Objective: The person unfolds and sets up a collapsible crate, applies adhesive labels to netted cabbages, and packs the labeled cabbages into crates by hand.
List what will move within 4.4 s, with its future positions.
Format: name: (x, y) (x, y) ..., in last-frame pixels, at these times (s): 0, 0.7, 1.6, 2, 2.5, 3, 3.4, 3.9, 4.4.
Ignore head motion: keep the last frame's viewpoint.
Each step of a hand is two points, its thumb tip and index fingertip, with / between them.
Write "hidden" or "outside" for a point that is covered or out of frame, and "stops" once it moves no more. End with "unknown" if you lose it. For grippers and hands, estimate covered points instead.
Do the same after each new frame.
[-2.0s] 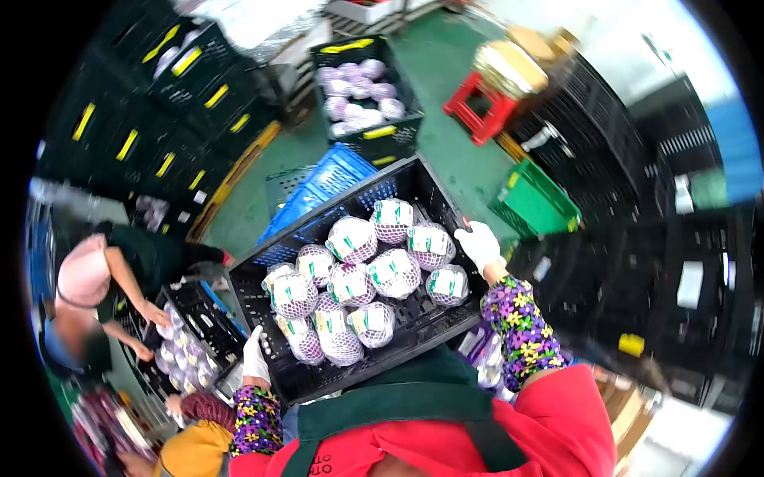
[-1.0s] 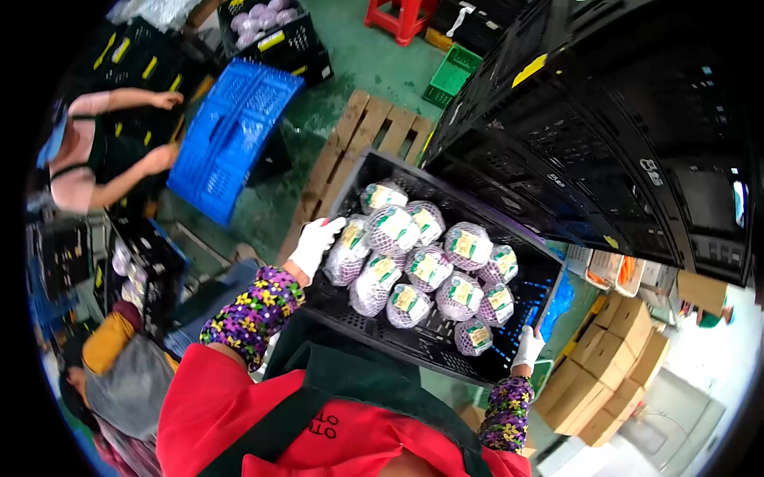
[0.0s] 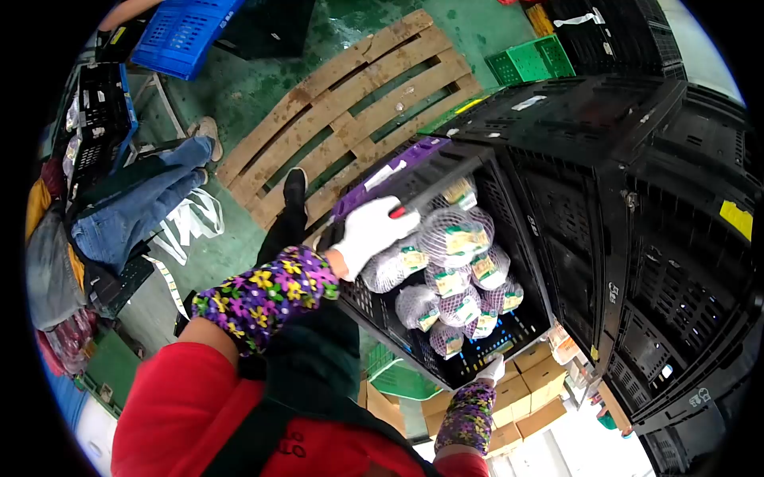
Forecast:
black crate of labeled cabbages: (451, 270) (455, 251) (455, 251) (455, 251) (446, 269) (386, 309) stops
black crate of labeled cabbages: (95, 131) (95, 131) (95, 131) (95, 131) (95, 131) (95, 131) (95, 131) (136, 310) (137, 336)
left hand: (419, 217)/(397, 221) (486, 247)/(501, 218) (437, 319)/(453, 308) (383, 306)/(396, 295) (342, 255)/(344, 230) (235, 367)/(233, 350) (161, 376)/(172, 364) (178, 387)/(181, 389) (130, 411)/(136, 416)
right hand: (496, 353)/(496, 355) (488, 262)/(509, 253) (503, 282)/(523, 274) (495, 331)/(515, 326) (496, 348)/(494, 352) (256, 334)/(248, 319) (71, 283)/(64, 271) (72, 256)/(76, 239) (90, 353)/(105, 328)

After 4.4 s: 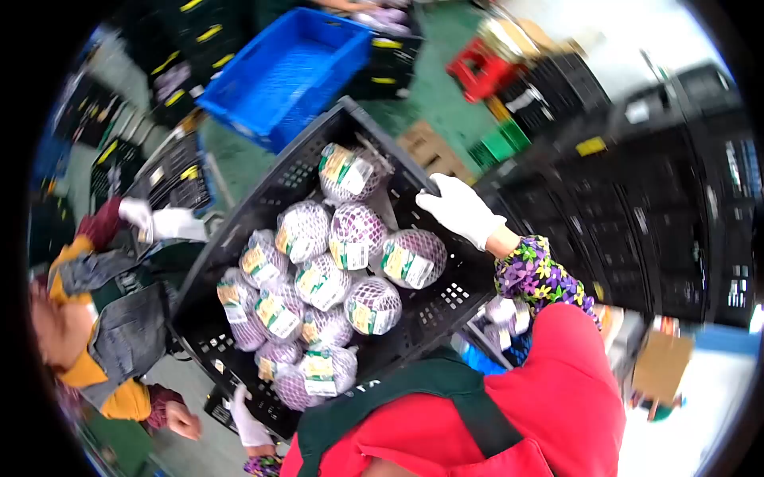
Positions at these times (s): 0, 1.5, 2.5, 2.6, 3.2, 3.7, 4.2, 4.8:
black crate of labeled cabbages: (334, 274) (524, 298) (450, 372) (444, 376) (430, 388) stops
left hand: (242, 388)/(246, 397) (510, 242)/(497, 246) (312, 410)/(315, 409) (304, 402)/(307, 399) (275, 424)/(276, 424) (283, 417)/(285, 416) (280, 414)/(282, 414) (278, 398)/(281, 397)
right hand: (421, 199)/(429, 197) (582, 343)/(592, 343) (441, 320)/(437, 309) (439, 317)/(435, 304) (491, 370)/(507, 365) (481, 374)/(502, 368) (481, 374)/(508, 368) (484, 361)/(515, 355)

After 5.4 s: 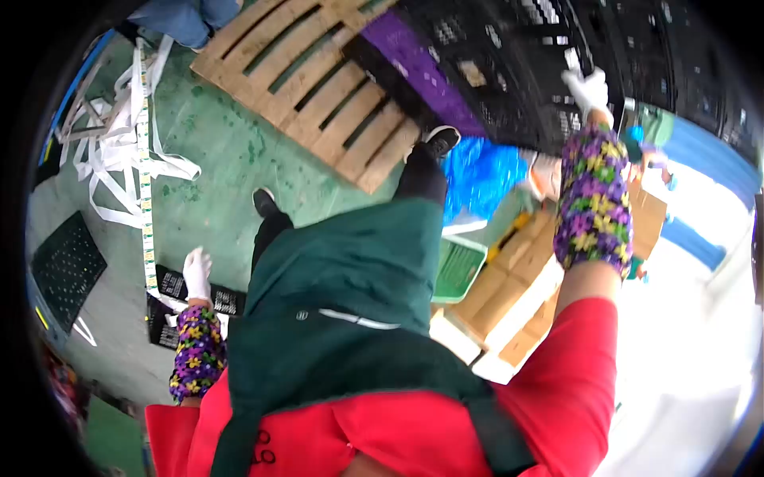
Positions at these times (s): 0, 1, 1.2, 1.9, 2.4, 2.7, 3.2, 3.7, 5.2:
left hand: (197, 249)/(200, 248) (218, 232)/(220, 234) (217, 234)/(220, 234) (199, 327)/(203, 326) (153, 345)/(158, 344) (133, 368)/(138, 367) (49, 320)/(52, 318) unknown
right hand: (565, 74)/(592, 72) (553, 84)/(587, 79) (563, 72)/(595, 68) (575, 112)/(600, 104) (556, 29)/(588, 23) (255, 64)/(270, 38) (78, 166)/(83, 157) unknown

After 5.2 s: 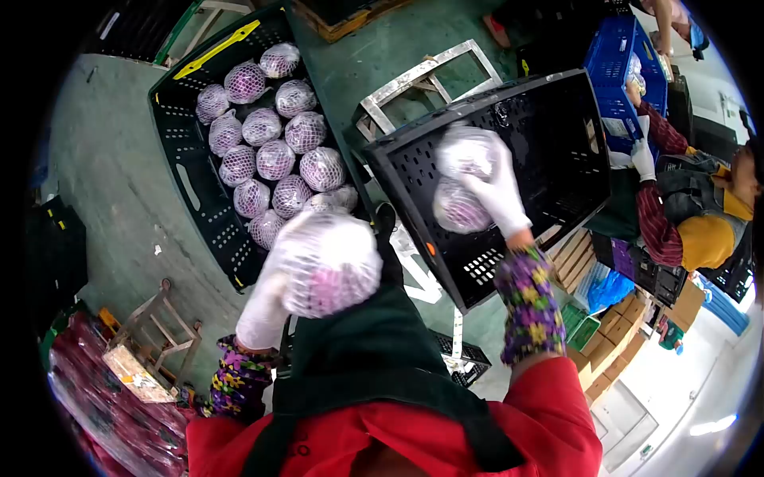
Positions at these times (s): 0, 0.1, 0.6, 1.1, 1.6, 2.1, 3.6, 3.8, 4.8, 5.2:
pair of netted red cabbages: (463, 179) (435, 175) stops
netted red cabbage: (327, 265) (408, 275) (463, 238) hidden hidden hidden (449, 219) stops
pair of netted red cabbages: (332, 203) (332, 203) (332, 203) (324, 227) (313, 225) (308, 217) (459, 180) (459, 180) (459, 180) (470, 168)
netted red cabbage: (267, 228) (267, 228) (267, 228) (269, 245) (271, 240) (271, 215) (487, 221) stops
netted red cabbage: (292, 196) (292, 196) (292, 196) (292, 196) (292, 196) (292, 196) (292, 196) (288, 202) (238, 285) (557, 133)
netted red cabbage: (322, 168) (322, 168) (322, 168) (322, 168) (322, 168) (322, 168) (322, 168) (318, 183) (383, 196) (535, 181)
left hand: (288, 274)/(308, 225) (422, 294)/(419, 223) (497, 273)/(501, 255) (262, 235)/(264, 255) (258, 228)/(267, 237) (257, 207)/(269, 200) (278, 214)/(271, 212) (279, 204)/(276, 195) (224, 212)/(256, 191) (568, 116)/(560, 95)
right hand: (461, 178)/(489, 134) (437, 177)/(452, 137) (461, 240)/(453, 236) (326, 207)/(324, 210) (318, 212)/(316, 219) (299, 206)/(298, 202) (288, 186)/(297, 168) (292, 178)/(316, 162) (436, 184)/(377, 143) (547, 165)/(537, 155)

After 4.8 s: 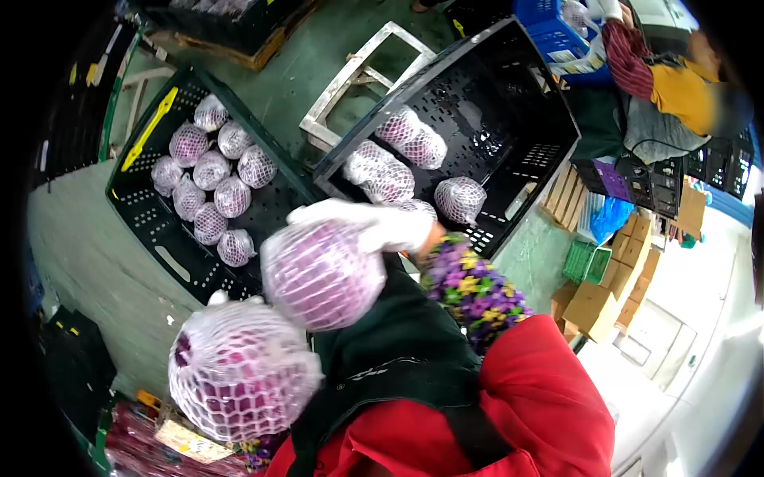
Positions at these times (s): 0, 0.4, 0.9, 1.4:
pair of netted red cabbages: (412, 137) (425, 145) (431, 150) (420, 145)
netted red cabbage: (243, 370) (492, 120) (485, 155) (492, 180)
netted red cabbage: (322, 272) (492, 160) (499, 92) (458, 99)
left hand: (208, 318)/(226, 287) (496, 103)/(482, 78) (430, 135)/(427, 133) (495, 222)/(491, 208)
right hand: (358, 258)/(299, 226) (498, 143)/(487, 132) (513, 110)/(510, 112) (484, 87)/(474, 85)

